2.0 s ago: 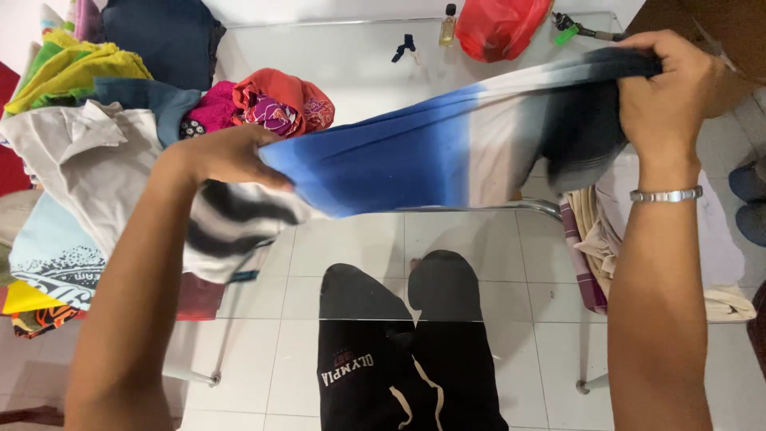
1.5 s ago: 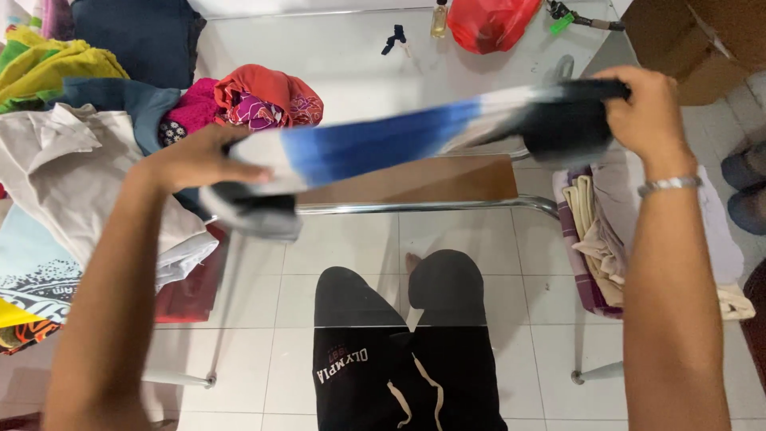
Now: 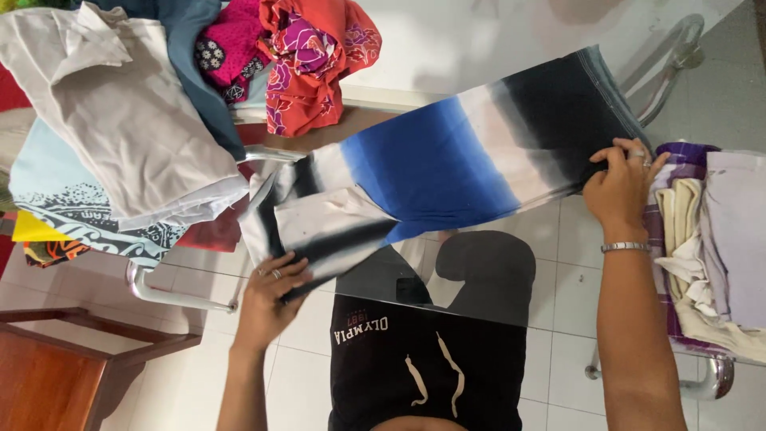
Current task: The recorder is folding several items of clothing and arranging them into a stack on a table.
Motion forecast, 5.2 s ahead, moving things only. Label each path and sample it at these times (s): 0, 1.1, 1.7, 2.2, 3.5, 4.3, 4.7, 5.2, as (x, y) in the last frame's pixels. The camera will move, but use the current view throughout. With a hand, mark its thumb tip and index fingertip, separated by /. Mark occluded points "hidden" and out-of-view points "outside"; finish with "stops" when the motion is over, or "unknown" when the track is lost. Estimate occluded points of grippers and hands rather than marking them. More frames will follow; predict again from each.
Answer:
blue, white and black striped shirt: (437, 168) (419, 169) (426, 169) (424, 168) (486, 142) (492, 150) (428, 175) (425, 176)
left hand: (306, 292)/(309, 273) (266, 229)/(211, 226) (310, 237)/(259, 219) (282, 232)/(267, 208) (417, 236)/(423, 220) (396, 218)/(384, 196) (296, 199)/(286, 185) (428, 201)/(412, 163)
right hand: (604, 174)/(594, 166) (425, 224)/(420, 200) (433, 228)/(433, 189) (431, 229)/(431, 192) (488, 170)/(485, 163) (488, 191)/(491, 181) (453, 216)/(455, 211) (462, 202)/(481, 159)

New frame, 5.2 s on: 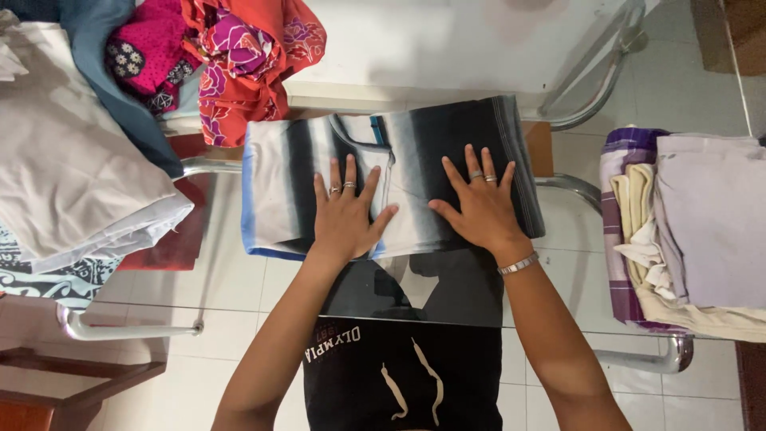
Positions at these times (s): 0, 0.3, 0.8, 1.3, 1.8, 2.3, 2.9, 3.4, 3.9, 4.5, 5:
blue, white and black striped shirt: (390, 180) (394, 180) (389, 182) (397, 184) (403, 181) (411, 185) (412, 187) (410, 189) (467, 176) (466, 185) (472, 186)
left hand: (394, 207)/(376, 167) (395, 206)/(378, 169) (289, 188)/(258, 169) (295, 188)/(268, 169) (295, 184)/(286, 155) (312, 178)/(301, 146) (319, 172)/(304, 144) (310, 179)/(300, 142) (530, 203)/(524, 133) (435, 215)/(433, 195) (430, 202)/(408, 172)
right hand: (430, 205)/(446, 158) (426, 211)/(447, 160) (433, 194)/(455, 154) (436, 195)/(458, 156) (435, 197)/(462, 155) (440, 207)/(473, 167) (443, 212)/(478, 173) (447, 214)/(487, 170) (503, 200)/(552, 168) (520, 203)/(541, 185) (526, 206)/(562, 190)

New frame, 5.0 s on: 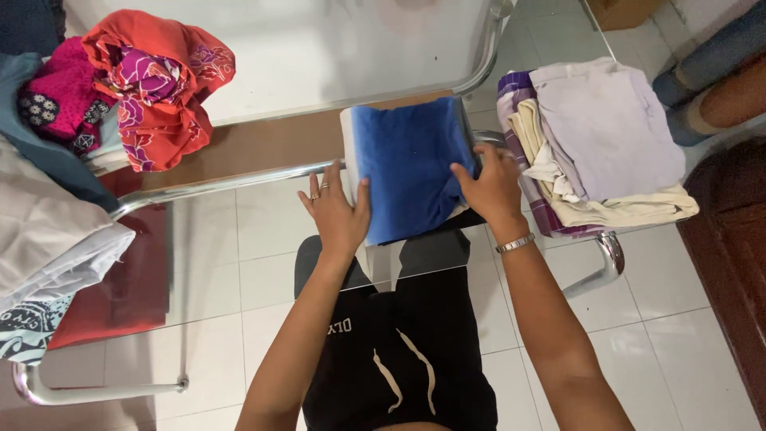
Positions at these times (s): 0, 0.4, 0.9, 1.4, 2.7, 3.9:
blue, white and black striped shirt: (409, 168) (409, 174) (530, 124) (582, 144) (606, 145) (606, 145)
red garment with purple flowers: (158, 86) (158, 86) (158, 86) (158, 86) (158, 86) (204, 122)
left hand: (370, 184)/(345, 164) (381, 183)/(340, 156) (484, 137)/(473, 86) (563, 156)/(554, 114) (407, 197)/(411, 178) (297, 217)/(289, 193)
right hand: (455, 169)/(479, 147) (441, 180)/(462, 170) (609, 100)/(621, 89) (641, 161)/(660, 159) (501, 158)/(506, 136) (313, 175)/(320, 161)

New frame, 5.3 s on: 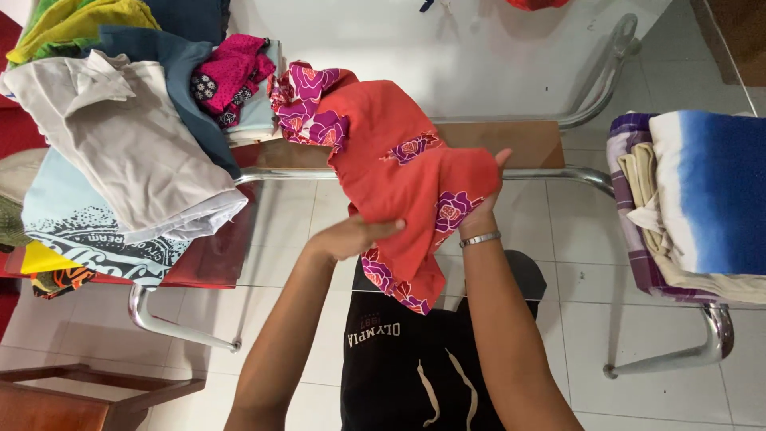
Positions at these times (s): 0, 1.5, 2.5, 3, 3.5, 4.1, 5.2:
red garment with purple flowers: (389, 174) (426, 147) (410, 159) (416, 154) (405, 179) (419, 183) (418, 148)
left hand: (401, 226)/(403, 231) (369, 122)/(352, 59) (360, 47)/(362, 26) (395, 108)/(372, 18) (413, 133)/(424, 41) (417, 142)/(436, 129) (361, 54)/(346, 33)
right hand: (510, 154)/(454, 148) (594, 103)/(559, 92) (461, 94)/(468, 79) (488, 109)/(516, 86) (434, 140)/(452, 115) (473, 132)/(476, 111) (509, 62)/(508, 51)

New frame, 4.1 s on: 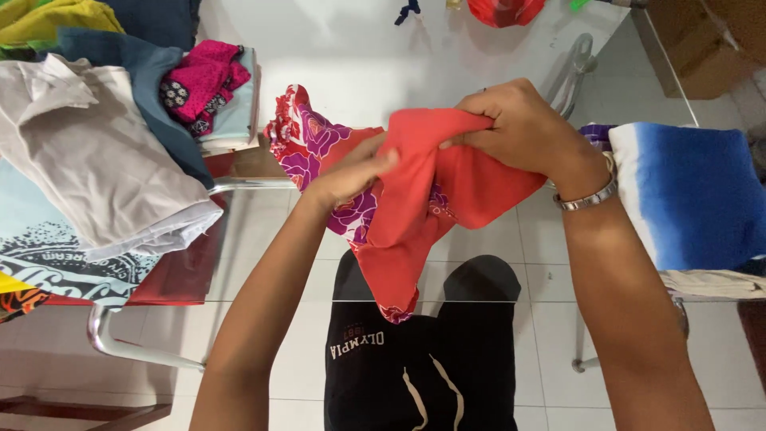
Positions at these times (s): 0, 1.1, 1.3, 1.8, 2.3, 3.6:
red garment with purple flowers: (401, 192) (400, 157) (412, 178) (361, 154) (390, 118) (439, 148)
left hand: (398, 152)/(414, 139) (343, 67)/(328, 46) (382, 181)/(367, 125) (166, 132)/(196, 26) unknown
right hand: (452, 142)/(454, 122) (484, 76)/(483, 67) (485, 117)/(479, 110) (596, 34)/(514, 10) outside (412, 187)/(411, 185)

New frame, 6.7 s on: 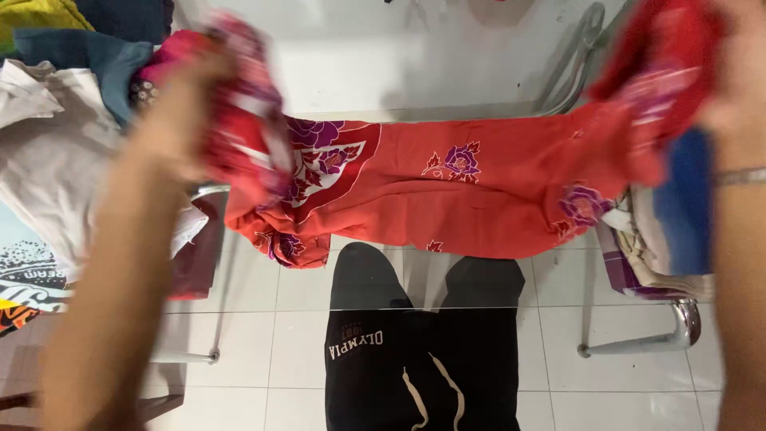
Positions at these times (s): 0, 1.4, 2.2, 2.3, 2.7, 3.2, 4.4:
red garment with purple flowers: (431, 192) (413, 191) (408, 195) (407, 195) (410, 192) (396, 218) hidden
left hand: (228, 57)/(248, 76) (367, 221)/(368, 218) (376, 207)/(388, 221) (370, 202)/(386, 212) (383, 216)/(384, 206) (371, 305)/(379, 274) unknown
right hand: outside (466, 182)/(451, 178) (399, 228)/(395, 185) (394, 234)/(388, 193) (412, 252)/(398, 206) (403, 147)/(388, 122) unknown

